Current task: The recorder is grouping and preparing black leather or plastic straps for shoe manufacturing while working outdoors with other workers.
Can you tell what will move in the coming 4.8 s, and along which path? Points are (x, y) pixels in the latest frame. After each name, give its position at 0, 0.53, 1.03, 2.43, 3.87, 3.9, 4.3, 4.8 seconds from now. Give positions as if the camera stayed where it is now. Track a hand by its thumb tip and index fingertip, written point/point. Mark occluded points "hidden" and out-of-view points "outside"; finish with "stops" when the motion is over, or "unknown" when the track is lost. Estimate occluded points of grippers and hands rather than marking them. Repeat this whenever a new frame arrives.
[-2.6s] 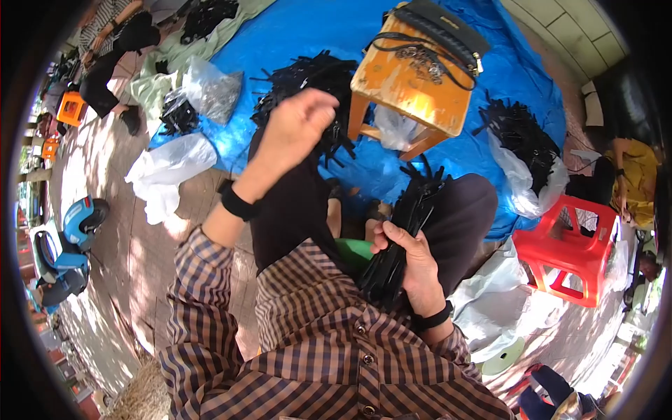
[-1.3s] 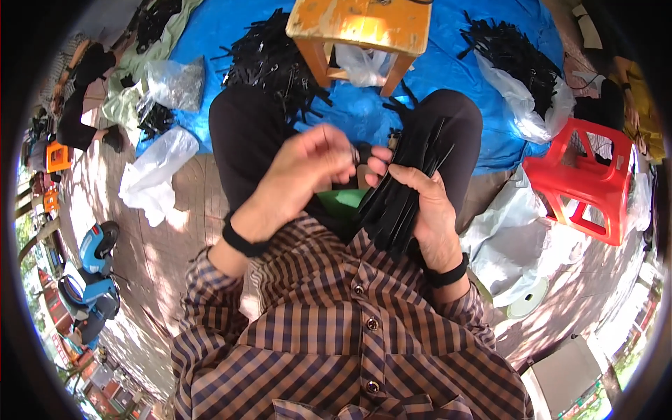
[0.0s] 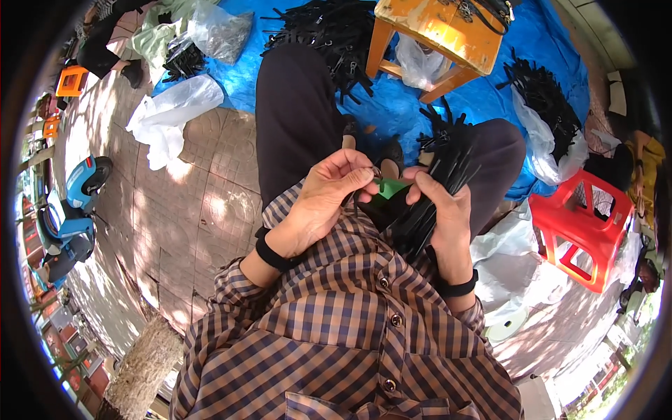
bundle of black straps: (436, 194) (426, 192) (433, 191) (445, 177) (455, 168) (448, 168) (430, 192) (439, 187)
single black strap: (391, 181) (389, 156) (374, 177) (385, 182) (392, 186) (386, 187) (376, 204) (375, 205)
small metal buckle: (376, 173) (394, 182) (401, 181) (401, 172) (405, 182) (399, 181) (395, 200) (398, 199)
left hand: (373, 174)/(372, 172) (375, 181)/(384, 170) (364, 177)/(369, 168) (370, 187)/(375, 180) (398, 182)/(398, 171) (394, 185)/(395, 173) (394, 206)/(384, 194) (394, 209)/(384, 194)
right hand: (418, 177)/(413, 167) (403, 181)/(401, 177) (411, 179)/(411, 175) (413, 177)/(421, 170) (405, 171)/(421, 150) (405, 171)/(420, 150) (405, 182)/(421, 153) (412, 181)/(432, 147)

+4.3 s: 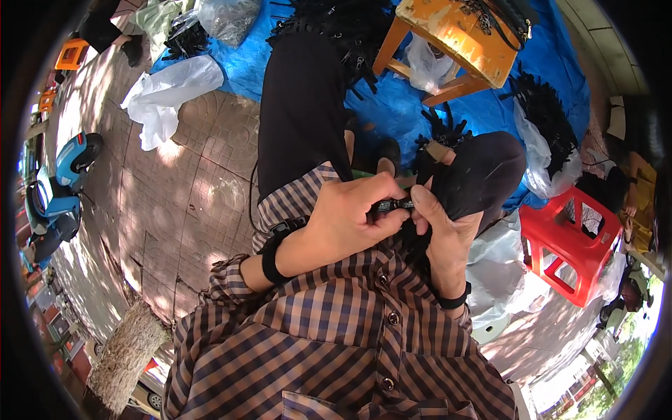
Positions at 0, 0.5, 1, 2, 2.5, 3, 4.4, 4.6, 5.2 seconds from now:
bundle of black straps: (441, 199) (450, 196) (446, 193) (438, 180) (440, 185) (446, 192) (441, 198) (438, 195) (454, 192)
single black strap: (384, 207) (385, 208) (390, 221) (390, 204) (392, 216) (391, 221) (383, 206) (384, 204) (375, 220)
small metal buckle: (404, 204) (408, 204) (403, 204) (393, 204) (388, 217) (388, 223) (382, 209) (383, 205) (398, 200)
left hand: (401, 210)/(393, 197) (401, 212)/(394, 197) (389, 202)/(397, 204) (387, 204)/(387, 194) (383, 220)/(387, 211) (384, 222)/(388, 214) (379, 207)/(375, 194) (379, 199)/(378, 193) (371, 195)/(388, 203)
right hand: (418, 188)/(435, 160) (425, 188)/(446, 155) (416, 197)/(420, 181) (400, 183)/(406, 176) (405, 188)/(407, 180) (406, 191)/(414, 189) (397, 197)/(405, 188) (395, 197)/(405, 181) (412, 188)/(432, 158)

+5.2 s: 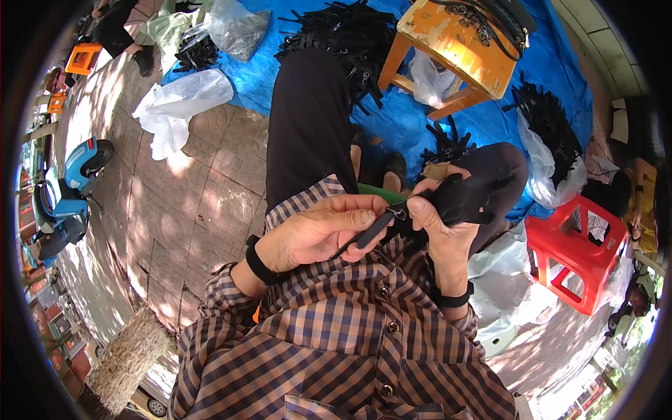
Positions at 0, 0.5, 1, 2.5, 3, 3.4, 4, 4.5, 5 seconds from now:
bundle of black straps: (452, 203) (417, 199) (441, 193) (439, 205) (439, 202) (441, 191) (434, 181) (438, 179) (452, 180)
single black strap: (375, 230) (409, 214) (406, 202) (395, 211) (389, 214) (390, 204) hidden hidden hidden
left hand: (371, 206)/(388, 214) (385, 217)/(381, 210) (387, 215)/(396, 228) (404, 224)/(398, 205) (397, 223)/(391, 220) (387, 204)/(391, 210) (341, 21)/(332, 4) (459, 27)/(465, 21) (449, 79)/(446, 86)
right hand: (410, 199)/(430, 170) (403, 193)/(395, 192) (413, 185)/(420, 181) (404, 210)/(409, 204) (407, 204)/(413, 200) (402, 195)/(414, 191) (413, 175)/(412, 177) (417, 172)/(417, 172) (437, 166)/(432, 166)

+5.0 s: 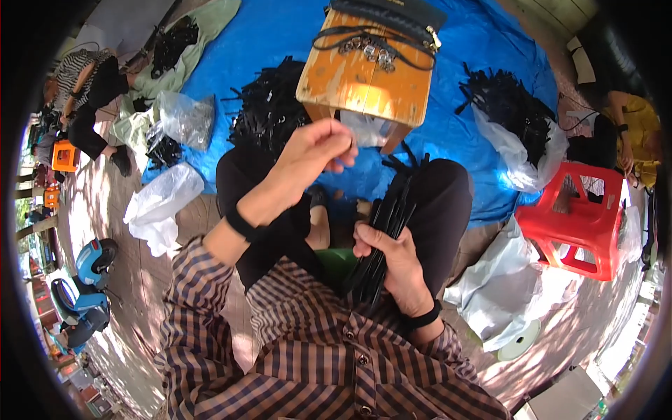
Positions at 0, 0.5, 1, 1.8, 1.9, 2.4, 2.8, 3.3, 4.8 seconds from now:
bundle of black straps: (382, 237) (350, 266) (360, 268) (365, 269) (366, 269) (363, 265) (364, 264) (368, 257) (373, 264)
single black strap: hidden (342, 231) (302, 254) (321, 269) (320, 269) (322, 250) (320, 262) (312, 262) (327, 265)
left hand: (348, 139)/(351, 145) (333, 237)/(339, 235) (297, 232)/(304, 227) (334, 272)/(326, 263) (333, 272)/(326, 261) (327, 265)/(325, 255) (318, 266)/(315, 259) (331, 267)/(328, 264) (317, 267)/(319, 257)
right hand: (361, 232)/(360, 230) (327, 270)/(327, 262) (344, 255)/(340, 257) (339, 270)/(345, 264) (340, 270)/(346, 264) (334, 268)/(342, 259) (338, 265)/(341, 260) (340, 265)/(351, 254) (347, 268)/(352, 261)

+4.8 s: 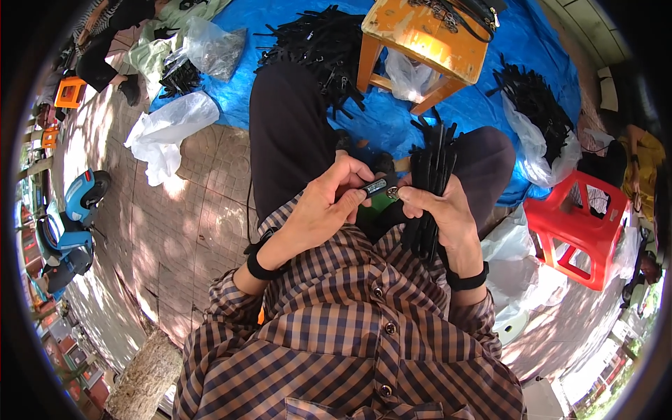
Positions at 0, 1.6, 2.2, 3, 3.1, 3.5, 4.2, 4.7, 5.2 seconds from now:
bundle of black straps: (428, 192) (416, 214) (422, 206) (424, 204) (424, 204) (417, 207) (410, 203) (412, 198) (406, 200)
single black strap: (376, 187) (396, 222) (371, 219) (362, 227) (361, 226) (378, 217) (366, 236) (369, 212) (369, 213)
small metal buckle: (393, 192) (386, 222) (386, 216) (380, 222) (378, 222) hidden hidden (366, 214) (363, 218)
left hand: (364, 189)/(367, 178) (385, 217)/(390, 214) (390, 224)/(380, 214) (375, 229)/(366, 218) (373, 228)/(365, 215) (371, 221)/(375, 216) (366, 215)/(379, 219) (366, 216)/(362, 203) (360, 216)/(362, 210)
right hand: (402, 191)/(404, 186) (395, 216)/(393, 208) (391, 207)/(398, 181) (390, 203)/(396, 193) (393, 204)/(397, 197) (392, 202)/(395, 190) (382, 197)/(387, 187) (380, 194)/(384, 182) (376, 200)/(377, 182)

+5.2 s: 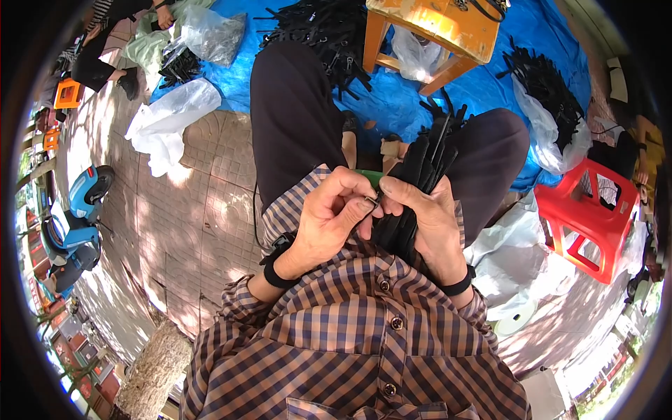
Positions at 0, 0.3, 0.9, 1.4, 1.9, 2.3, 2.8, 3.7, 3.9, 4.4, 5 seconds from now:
single black strap: (378, 197) (379, 193) (374, 194) (373, 195) (373, 194) (371, 193) (361, 214) (391, 189) (387, 186) (378, 172) (384, 172)
small metal buckle: (372, 203) (367, 199) (365, 197) (368, 195) (368, 195) (368, 195) (378, 189) (380, 200) (374, 198) (369, 189) (378, 195)
left hand: (368, 201)/(370, 194) (366, 201)/(368, 195) (363, 196)/(363, 192) (367, 196)/(365, 190) (365, 195)/(359, 190) (363, 195)/(354, 190) (359, 184)/(368, 179) (374, 206)/(384, 197) (372, 206)/(384, 211) (369, 194)/(376, 192) (375, 201)/(376, 191)
right hand: (386, 184)/(386, 164) (386, 184)/(386, 166) (382, 178)/(386, 156) (383, 175)/(394, 178) (377, 179)/(390, 164) (378, 177)/(392, 161) (386, 177)/(399, 171) (406, 168)/(408, 150) (394, 164)/(398, 157) (395, 171)/(395, 170) (383, 191)/(392, 178)

